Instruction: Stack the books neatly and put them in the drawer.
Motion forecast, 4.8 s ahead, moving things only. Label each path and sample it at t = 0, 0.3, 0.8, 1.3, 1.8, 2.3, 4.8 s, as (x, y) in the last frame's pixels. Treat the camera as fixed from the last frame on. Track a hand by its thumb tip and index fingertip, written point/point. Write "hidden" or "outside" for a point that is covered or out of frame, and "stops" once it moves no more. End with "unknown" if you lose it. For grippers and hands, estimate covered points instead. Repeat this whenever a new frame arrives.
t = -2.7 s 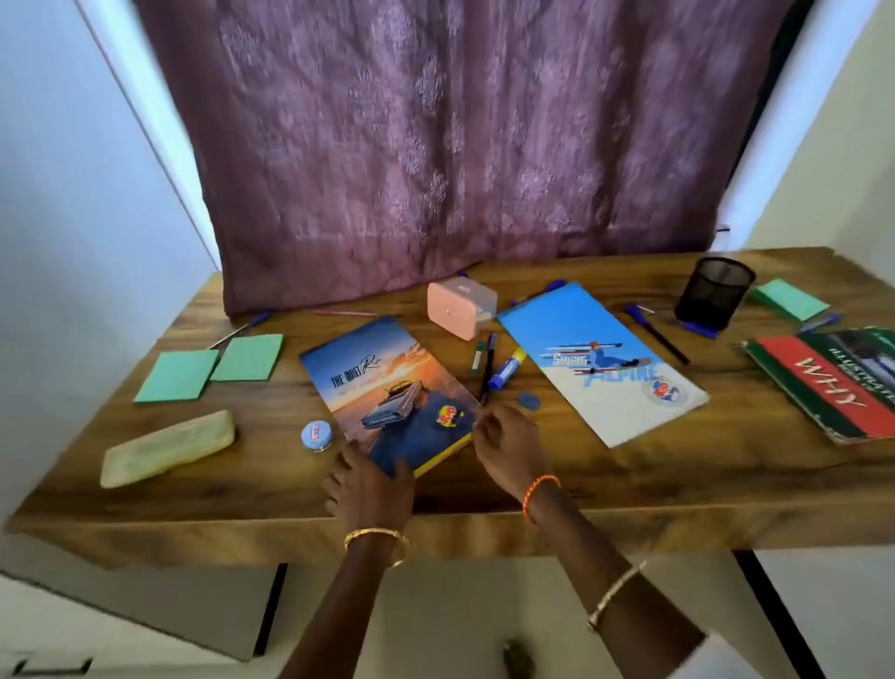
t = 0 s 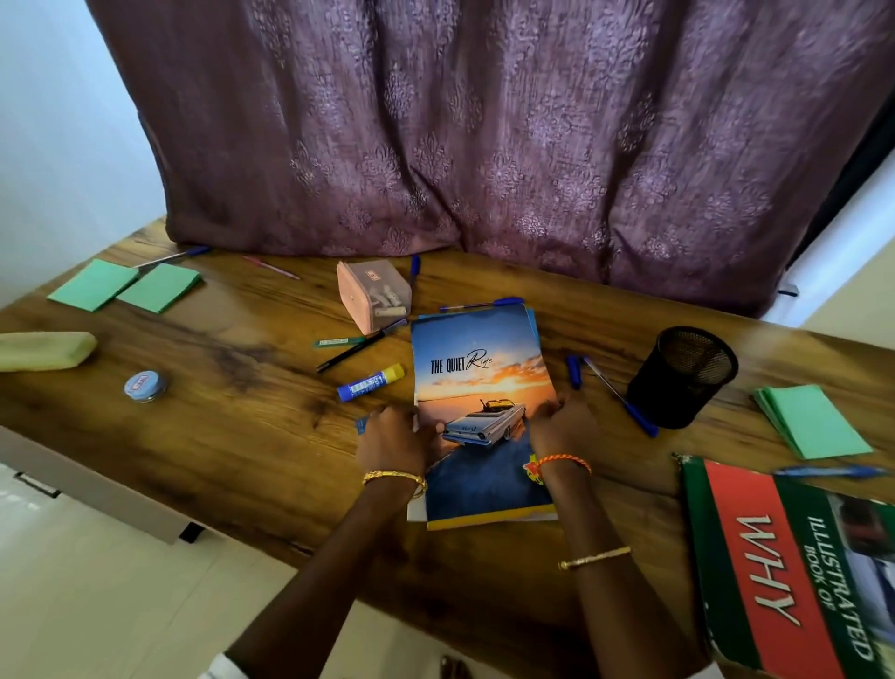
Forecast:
notebook with sunset and car cover: (482, 413) (479, 410) (485, 434) (474, 504) (504, 568) outside outside
blue and white notebook: (417, 507) (479, 518) (425, 514) (415, 627) outside outside outside
green and red WHY book: (794, 567) (794, 567) (794, 567) (794, 567) (840, 654) outside outside
left hand: (440, 416)/(419, 424) (425, 407)/(403, 408) (468, 414)/(453, 400) (462, 514)/(464, 501) (491, 575)/(502, 561) outside outside/(596, 659)
right hand: (548, 426)/(543, 431) (529, 405)/(554, 409) (537, 394)/(553, 404) (617, 494)/(620, 486) outside outside unknown

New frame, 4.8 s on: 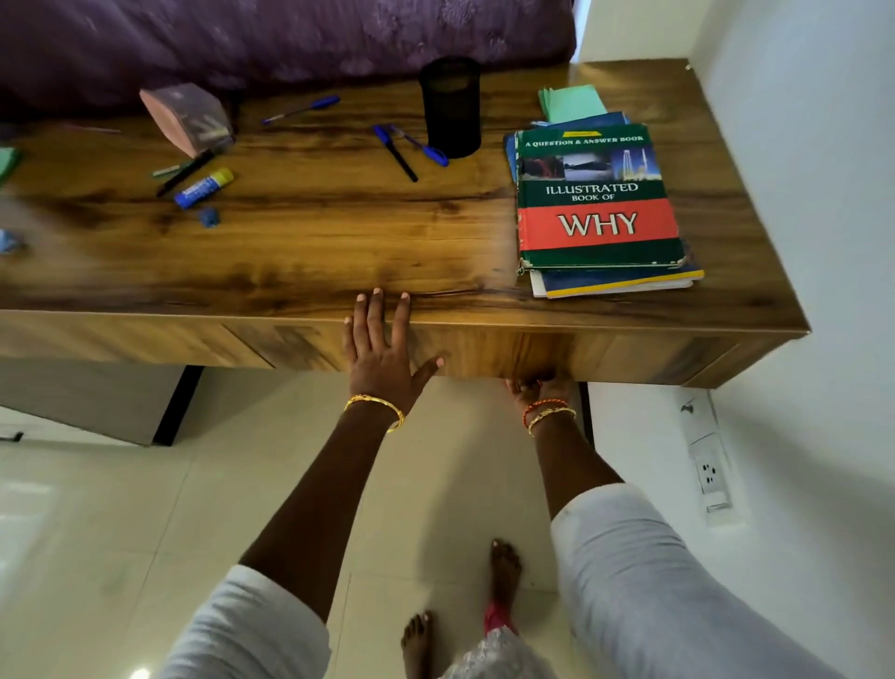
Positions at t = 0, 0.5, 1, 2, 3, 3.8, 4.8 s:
notebook with sunset and car cover: (613, 277) (613, 277) (613, 277) (613, 277) (596, 278) (434, 522) (342, 472)
blue and white notebook: (538, 286) (538, 286) (538, 286) (538, 286) (536, 288) (354, 498) hidden
green and red WHY book: (594, 197) (594, 197) (594, 197) (594, 197) (594, 188) (467, 411) (315, 398)
wooden desk drawer: hidden (487, 361) (479, 401) (469, 456) (490, 455) stops
left hand: (446, 354)/(398, 301) (429, 374)/(408, 282) (412, 482)/(405, 382) (415, 580)/(387, 549) (566, 191)/(557, 207) (408, 404)/(400, 372) (328, 485)/(302, 404)

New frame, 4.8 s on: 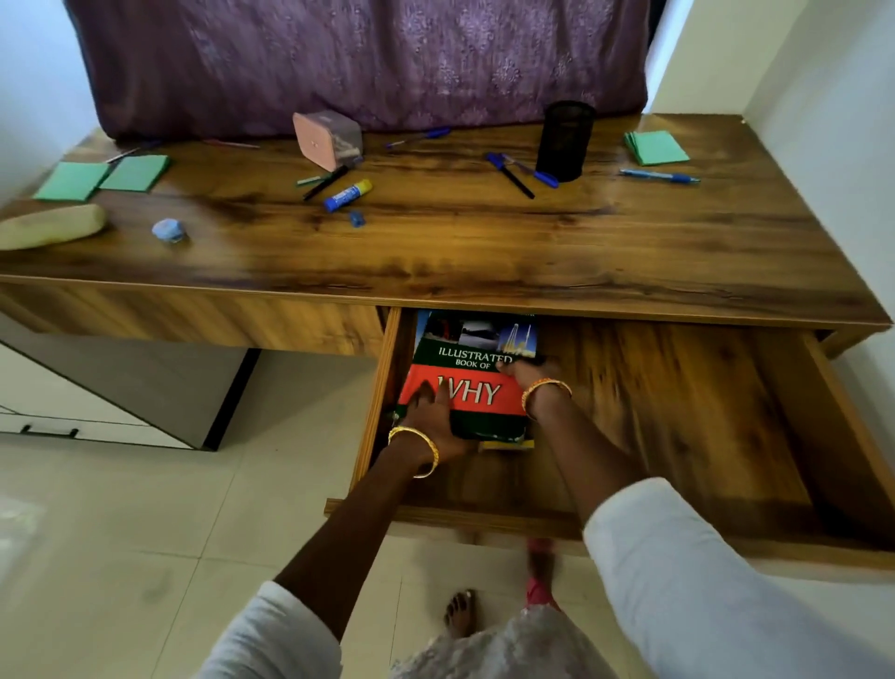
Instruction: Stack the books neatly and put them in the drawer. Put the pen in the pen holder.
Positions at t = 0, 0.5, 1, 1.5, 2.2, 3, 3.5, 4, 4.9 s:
notebook with sunset and car cover: (482, 442) (466, 434) (468, 434) (465, 436) (465, 436) hidden hidden hidden hidden
green and red WHY book: (468, 371) (470, 368) (467, 371) (483, 354) (483, 354) hidden hidden hidden hidden
wooden desk drawer: (629, 434) (629, 434) (611, 439) (610, 445) (600, 395) (587, 346) (587, 339) hidden hidden
black pen with blue cap: (509, 175) (509, 175) (509, 175) (509, 175) (509, 175) (509, 175) (509, 175) (509, 175) (502, 127)
clear pen with blue cap: (531, 171) (531, 171) (531, 171) (531, 171) (531, 171) (531, 171) (531, 171) (531, 171) (561, 118)
left hand: (485, 447)/(446, 380) (487, 412)/(454, 366) (495, 426)/(453, 362) (497, 469)/(472, 460) (526, 422)/(495, 397) (520, 320)/(504, 285) (525, 311)/(506, 292) (498, 168)/(484, 190) (505, 120)/(499, 113)
right hand: (492, 369)/(508, 372) (502, 433)/(512, 409) (510, 483)/(524, 483) (527, 498)/(543, 518) (537, 423)/(549, 400) (543, 316)/(550, 313) (543, 303)/(554, 306) (569, 197)/(576, 195) (594, 117)/(604, 106)

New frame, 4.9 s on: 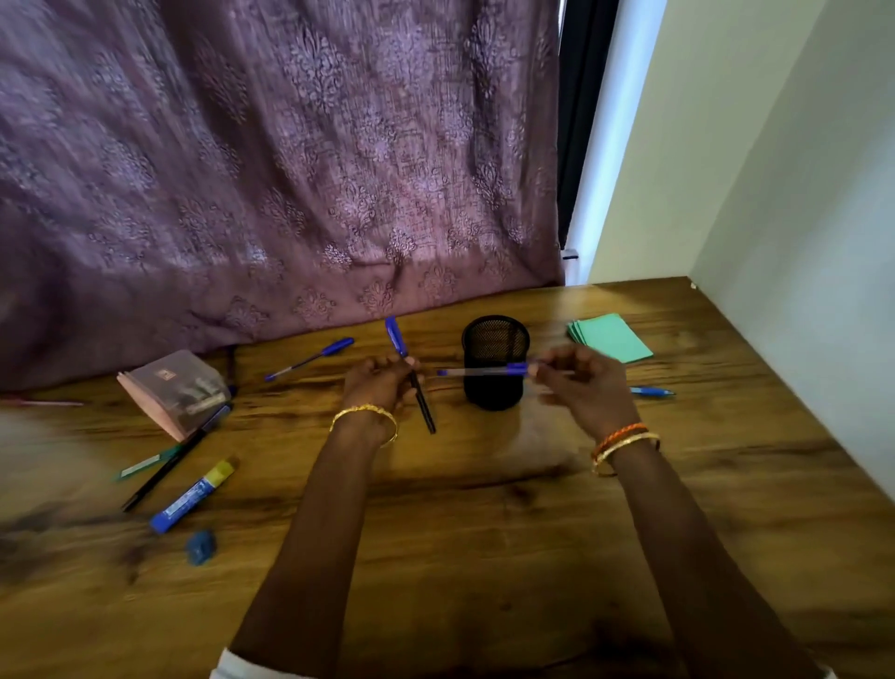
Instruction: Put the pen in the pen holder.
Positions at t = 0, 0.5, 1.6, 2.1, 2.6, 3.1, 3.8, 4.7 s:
black pen with blue cap: (410, 374) (465, 296) (479, 340) (479, 340) (479, 340) (479, 340) hidden hidden
clear pen with blue cap: (487, 371) (521, 299) (506, 332) stops
clear pen with blue cap: (310, 358) (310, 358) (310, 358) (314, 356) (338, 374) (411, 399) (474, 295) (479, 335)
light blue click pen: (638, 392) (638, 392) (638, 392) (612, 396) (571, 413) (535, 426) (538, 297) (523, 336)
left hand: (412, 363)/(402, 361) (470, 296)/(428, 241) (457, 345)/(475, 348) (331, 373)/(302, 346) (330, 383)/(321, 371) (413, 408)/(409, 385) (480, 297)/(471, 298) (479, 344)/(465, 337)
right hand: (531, 370)/(542, 362) (536, 247)/(546, 242) (593, 349)/(592, 342) (594, 404)/(589, 387) (552, 430)/(546, 408) (528, 410)/(530, 393) (521, 326)/(543, 291) (516, 329)/(530, 314)

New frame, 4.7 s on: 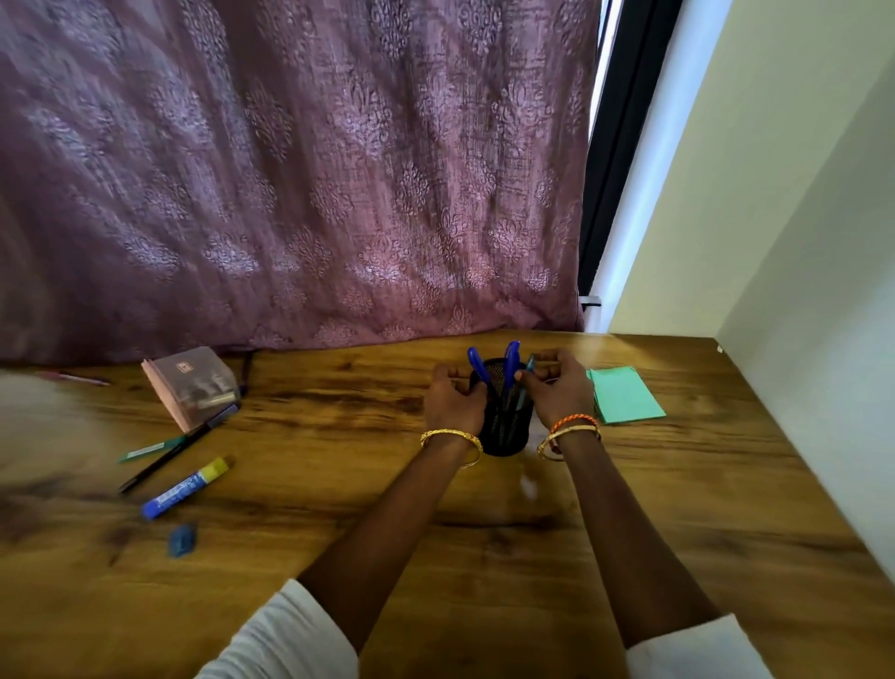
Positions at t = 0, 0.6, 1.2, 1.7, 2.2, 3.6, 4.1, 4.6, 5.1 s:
light blue click pen: (526, 378) (510, 387) hidden hidden hidden hidden hidden hidden hidden
dark pen with translucent blue cap: (179, 448) (179, 448) (181, 438) (88, 427) outside (480, 337) (478, 371) hidden hidden
pink-red pen: (73, 378) (73, 378) (73, 378) (73, 378) (71, 385) (560, 362) (528, 371) (531, 382) (531, 382)
blue glue stick with yellow cap: (186, 487) (186, 487) (184, 485) (197, 467) stops
left hand: (482, 380)/(468, 372) (339, 430)/(345, 439) (154, 454)/(161, 442) (59, 444)/(71, 436) outside (495, 359)/(472, 324) (498, 372)/(454, 340) (374, 381)/(369, 365) (179, 360)/(153, 365)
right hand: (520, 371)/(537, 357) (377, 400)/(380, 394) (176, 472)/(199, 449) (97, 366)/(104, 361) (82, 387)/(91, 372) (558, 366)/(604, 318) (530, 367)/(534, 355) (397, 339)/(400, 344) (238, 373)/(238, 365)

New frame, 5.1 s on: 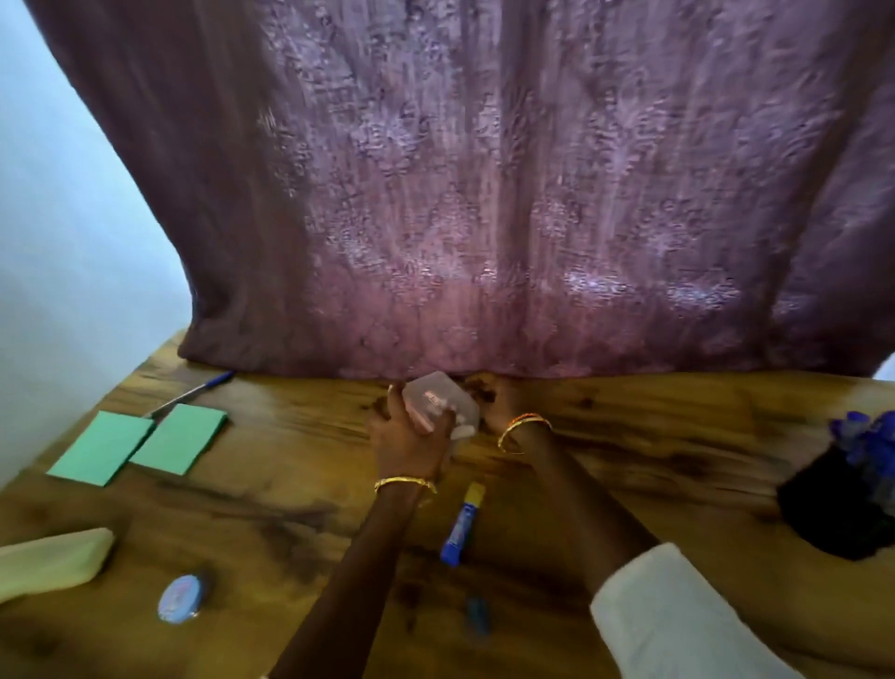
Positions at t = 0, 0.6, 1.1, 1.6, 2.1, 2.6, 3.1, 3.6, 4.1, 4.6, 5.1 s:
clear pen with blue cap: (482, 391) (470, 436) (348, 384) (256, 391) (395, 418) outside outside outside outside stops
clear pen with blue cap: (190, 393) (190, 393) (190, 393) (191, 382) (376, 371) (817, 453) outside outside outside stops
black mesh pen holder: (836, 501) (836, 501) (836, 501) (836, 501) (836, 501) (836, 501) (836, 501) (836, 501) (836, 501) outside outside
translucent box with pink lid: (441, 405) (428, 419) (417, 426) stops
left hand: (460, 404)/(405, 394) (433, 467)/(390, 384) (194, 419)/(194, 401) (197, 379)/(203, 367) (386, 361)/(370, 344) (824, 441)/(810, 383) outside outside outside/(817, 405) outside/(871, 451) (865, 528)/(844, 504)
right hand: (478, 406)/(472, 394) (497, 472)/(495, 458) (393, 413)/(391, 400) (287, 426)/(285, 421) (418, 445)/(478, 397) outside outside outside outside outside outside

